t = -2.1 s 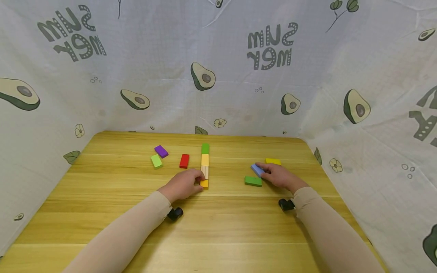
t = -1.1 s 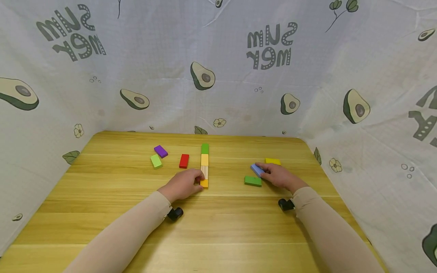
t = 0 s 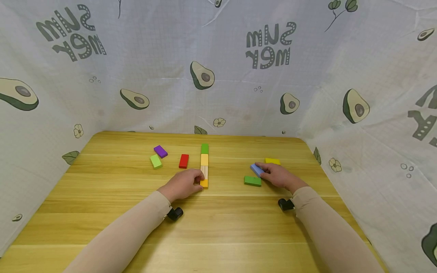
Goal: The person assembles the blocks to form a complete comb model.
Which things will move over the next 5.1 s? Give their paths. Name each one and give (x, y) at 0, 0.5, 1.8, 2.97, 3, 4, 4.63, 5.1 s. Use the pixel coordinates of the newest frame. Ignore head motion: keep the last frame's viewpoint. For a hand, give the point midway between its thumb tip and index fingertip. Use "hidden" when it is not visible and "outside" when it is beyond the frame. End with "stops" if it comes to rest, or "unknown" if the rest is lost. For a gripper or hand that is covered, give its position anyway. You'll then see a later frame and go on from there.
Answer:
light green block: (156, 161) (156, 161) (163, 164) (201, 200) (201, 200) (203, 196) stops
left hand: (211, 187) (196, 171) (174, 166) (212, 205) (212, 205) (212, 199) stops

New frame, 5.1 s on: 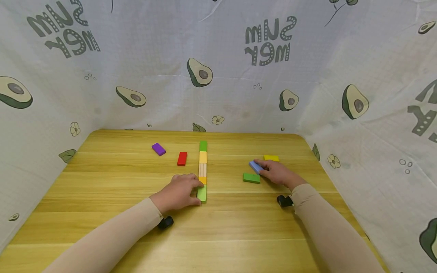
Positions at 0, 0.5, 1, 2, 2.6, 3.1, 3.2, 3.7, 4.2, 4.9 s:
red block: (182, 159) (182, 159) (182, 159) (181, 160) (186, 183) (198, 211) (198, 213) (199, 214) stops
left hand: (210, 197) (210, 195) (188, 160) (187, 160) (193, 186) (204, 214) (204, 215) (206, 219) (208, 217) (209, 214)

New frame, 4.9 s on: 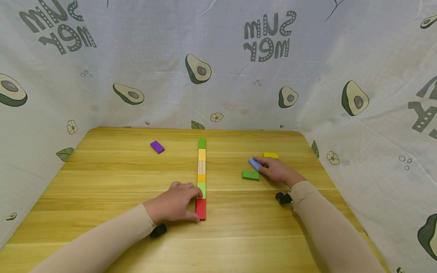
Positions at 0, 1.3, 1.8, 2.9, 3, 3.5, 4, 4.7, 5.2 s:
light blue block: (255, 164) (255, 164) (255, 164) (255, 164) (256, 164) (257, 163) (252, 155) (231, 143) (222, 142)
left hand: (208, 212) (211, 186) stops
right hand: (264, 163) (264, 163) (264, 163) (263, 165) (263, 165) (267, 165) (262, 156) (240, 143) (232, 142)

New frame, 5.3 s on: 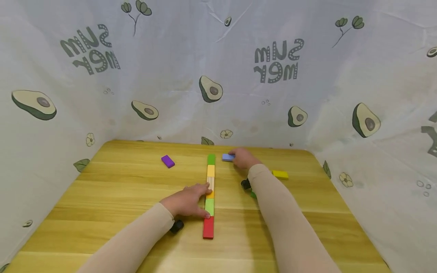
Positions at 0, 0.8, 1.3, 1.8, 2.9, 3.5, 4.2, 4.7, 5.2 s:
right hand: (239, 157) (233, 158) (232, 158) (231, 158) (231, 158) (232, 158) (260, 155) (281, 167) (289, 173)

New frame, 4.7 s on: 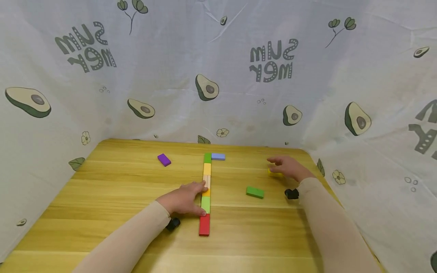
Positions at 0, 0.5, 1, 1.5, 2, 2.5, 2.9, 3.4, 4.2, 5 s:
bright yellow block: (272, 171) (272, 171) (276, 172) (275, 172) (275, 171) (275, 171) (274, 171) (274, 171) (274, 170) (239, 160)
right hand: (277, 165) (284, 171) (285, 173) (285, 174) (285, 174) (284, 174) (284, 174) (284, 174) (284, 173) (249, 162)

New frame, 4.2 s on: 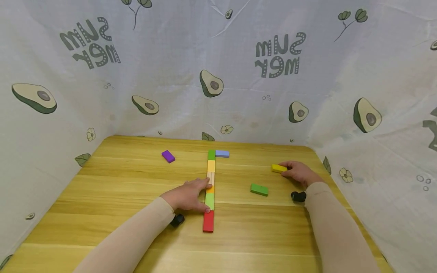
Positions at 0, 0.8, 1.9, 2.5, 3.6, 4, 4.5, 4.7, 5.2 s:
bright yellow block: (279, 168) (244, 158) (224, 162) stops
right hand: (289, 171) (254, 160) (234, 163) (233, 164) (233, 164) (232, 163) (233, 163) (234, 162) (241, 165)

